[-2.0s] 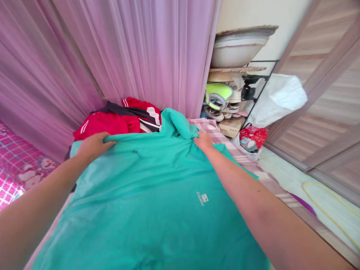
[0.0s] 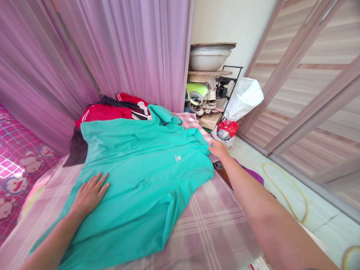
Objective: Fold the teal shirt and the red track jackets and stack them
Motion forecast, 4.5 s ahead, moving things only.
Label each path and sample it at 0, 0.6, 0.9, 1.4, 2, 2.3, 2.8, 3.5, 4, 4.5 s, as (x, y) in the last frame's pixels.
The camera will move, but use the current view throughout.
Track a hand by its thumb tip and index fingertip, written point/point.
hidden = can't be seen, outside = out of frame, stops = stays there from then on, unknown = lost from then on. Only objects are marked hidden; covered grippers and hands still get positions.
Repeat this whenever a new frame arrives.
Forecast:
teal long-sleeved shirt: (141, 173) (141, 172) (141, 172) (139, 174) (136, 178) (135, 170) (144, 156) (139, 157) (142, 160) (137, 164)
left hand: (106, 185)/(107, 174) (106, 185)/(107, 174) (108, 184)/(108, 174) (108, 212)/(110, 210) (94, 234)/(88, 239) (98, 180)/(98, 180) (108, 175)/(105, 172) (108, 185)/(113, 178) (124, 175)/(123, 175) (116, 192)/(120, 190)
right hand: (208, 148)/(207, 146) (190, 156)/(190, 149) (190, 159)/(190, 153) (190, 199)/(181, 181) (186, 183)/(181, 175) (186, 177)/(181, 173) (168, 178)/(164, 172) (166, 156)/(166, 156) (186, 172)/(177, 164) (126, 199)/(127, 194)

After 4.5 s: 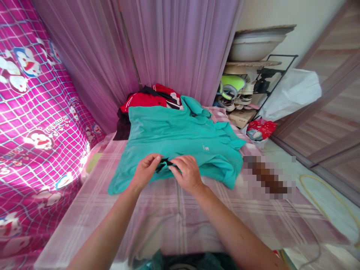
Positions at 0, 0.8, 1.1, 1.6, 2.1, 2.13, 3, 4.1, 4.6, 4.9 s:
left hand: (164, 158)/(163, 159) (168, 165)/(167, 160) (169, 164)/(173, 158) (168, 164)/(166, 160) (168, 165)/(165, 159) (168, 166)/(166, 160) (178, 173)/(179, 171) (157, 155)/(157, 161) (165, 168)/(167, 167) (168, 172)/(171, 172)
right hand: (168, 166)/(168, 164) (185, 156)/(182, 154) (189, 155)/(184, 153) (192, 157)/(189, 153) (190, 161)/(186, 156) (190, 162)/(186, 157) (191, 168)/(186, 163) (188, 176)/(181, 175) (184, 178)/(175, 177) (183, 177)/(176, 177)

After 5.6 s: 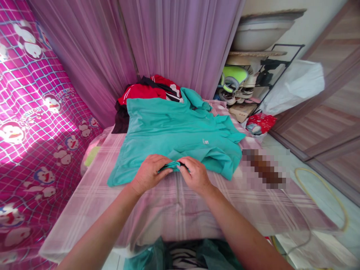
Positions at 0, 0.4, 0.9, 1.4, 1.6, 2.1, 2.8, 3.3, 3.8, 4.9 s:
teal long-sleeved shirt: (174, 136) (175, 135) (174, 136) (174, 136) (174, 137) (177, 137) (184, 135) (187, 136) (180, 136) (177, 132)
left hand: (172, 171)/(173, 163) (161, 161)/(161, 156) (155, 161)/(156, 157) (138, 158)/(142, 154) (140, 163)/(142, 154) (131, 129)/(130, 127) (155, 99)/(148, 101) (199, 86)/(194, 80) (144, 178)/(146, 170) (123, 146)/(118, 147)
right hand: (179, 165)/(175, 163) (178, 158)/(173, 156) (181, 152)/(177, 151) (170, 164)/(167, 153) (200, 163)/(201, 148) (230, 162)/(230, 162) (224, 158)/(219, 155) (197, 104)/(198, 92) (280, 108)/(279, 108) (228, 154)/(228, 152)

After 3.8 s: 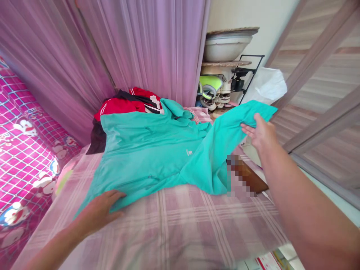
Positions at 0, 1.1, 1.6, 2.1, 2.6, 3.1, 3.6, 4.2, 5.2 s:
teal long-sleeved shirt: (159, 154) (159, 146) (156, 145) (159, 163) (155, 164) (155, 166) (154, 163) (157, 161) (160, 160)
left hand: (121, 207)/(126, 196) (98, 169)/(94, 170) (83, 167)/(82, 167) unknown
right hand: (251, 116)/(251, 116) (212, 164)/(213, 162) (217, 144)/(215, 148) (221, 164)/(217, 158) (185, 128)/(189, 129) (193, 112)/(194, 107) (198, 139)/(199, 140) (218, 168)/(220, 161) (177, 173)/(179, 160)

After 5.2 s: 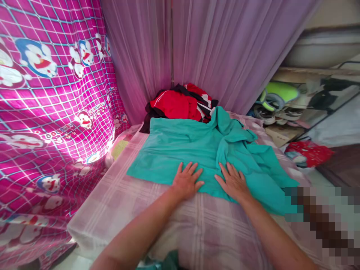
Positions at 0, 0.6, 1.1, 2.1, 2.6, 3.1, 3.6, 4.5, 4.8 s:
left hand: (204, 182)/(202, 170) (154, 161)/(153, 158) (145, 157)/(142, 154) (142, 162)/(141, 158) (136, 159)/(137, 151) (136, 163)/(134, 162) (161, 170)/(161, 161) (157, 168)/(154, 157) (155, 167)/(153, 156)
right hand: (216, 175)/(219, 164) (223, 175)/(224, 165) (223, 176)/(223, 166) (223, 176)/(223, 166) (223, 176)/(223, 168) (223, 176)/(223, 168) (223, 176)/(223, 168) (205, 187)/(201, 173) (244, 185)/(241, 175)

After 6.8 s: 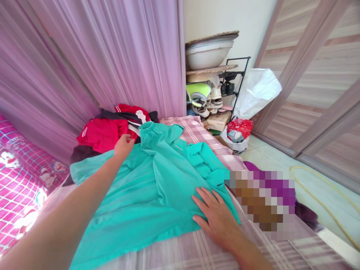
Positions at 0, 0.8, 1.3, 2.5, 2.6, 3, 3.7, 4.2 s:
teal long-sleeved shirt: (143, 187) (140, 194) (119, 208) (102, 219) (102, 219) (102, 219) (102, 219) (114, 221)
left hand: (133, 140)/(131, 135) (113, 98)/(119, 108) (39, 173)/(50, 161) (117, 213)/(115, 197) (117, 214)/(115, 198) (117, 213)/(115, 197) (112, 227)/(116, 214) (107, 261)/(111, 249)
right hand: (195, 215)/(191, 198) (204, 197)/(208, 179) (218, 208)/(210, 205) (125, 209)/(130, 191) (136, 206)/(141, 188) (194, 196)/(191, 184) (218, 218)/(210, 210) (226, 207)/(224, 205)

